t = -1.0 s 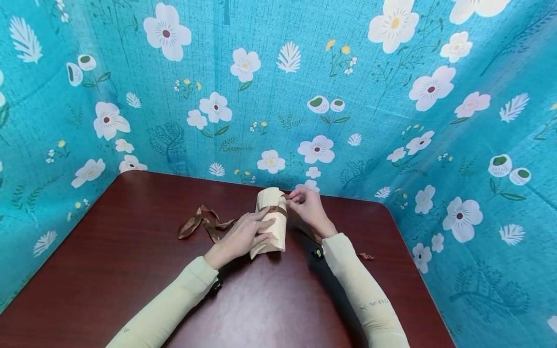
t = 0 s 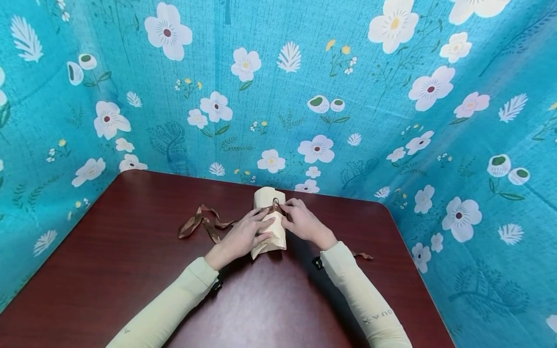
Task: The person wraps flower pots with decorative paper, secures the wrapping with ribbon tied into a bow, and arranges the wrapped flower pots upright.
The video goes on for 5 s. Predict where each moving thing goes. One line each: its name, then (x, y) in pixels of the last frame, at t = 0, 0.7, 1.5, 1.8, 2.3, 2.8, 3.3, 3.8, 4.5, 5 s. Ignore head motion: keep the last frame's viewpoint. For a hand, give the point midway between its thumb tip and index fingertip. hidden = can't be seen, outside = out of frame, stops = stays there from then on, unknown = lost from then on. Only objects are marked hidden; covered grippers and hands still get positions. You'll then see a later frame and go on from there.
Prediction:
right hand: (285, 211) (289, 214) (291, 210) (304, 208) (327, 219) (361, 227) (313, 223) (287, 219) stops

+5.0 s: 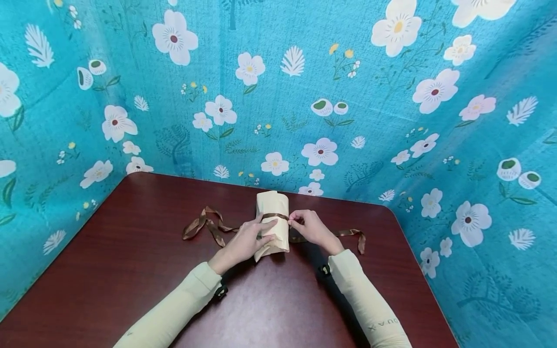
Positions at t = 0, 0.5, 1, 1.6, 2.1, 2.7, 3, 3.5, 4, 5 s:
left hand: (281, 228) (262, 214) (262, 221) (256, 222) (250, 222) (246, 234) (243, 239) (251, 220) (266, 206) (279, 182)

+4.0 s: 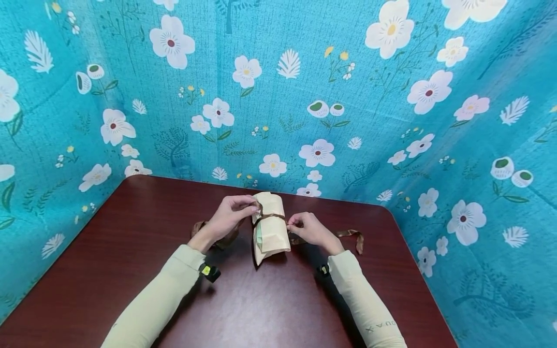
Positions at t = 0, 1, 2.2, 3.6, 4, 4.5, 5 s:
left hand: (263, 207) (276, 183) (279, 216) (273, 203) (272, 200) (263, 200) (266, 201)
right hand: (293, 229) (296, 228) (278, 204) (275, 214) (273, 214) (278, 213) (283, 202)

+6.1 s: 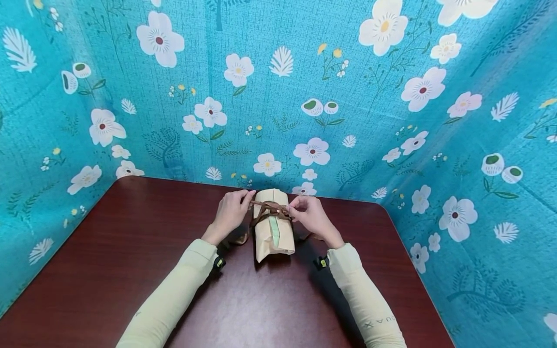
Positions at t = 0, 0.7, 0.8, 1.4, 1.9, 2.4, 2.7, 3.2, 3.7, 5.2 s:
paper-wrapped flower pot: (274, 227) (274, 227) (274, 227) (274, 227) (274, 227) (274, 227) (274, 227) (274, 227) (275, 226) (269, 203)
left hand: (257, 200) (247, 210) (245, 212) (235, 215) (230, 225) (230, 225) (232, 227) (256, 214) (263, 224) (262, 212)
right hand: (292, 210) (304, 216) (305, 218) (313, 219) (319, 227) (323, 229) (324, 231) (304, 222) (290, 230) (276, 213)

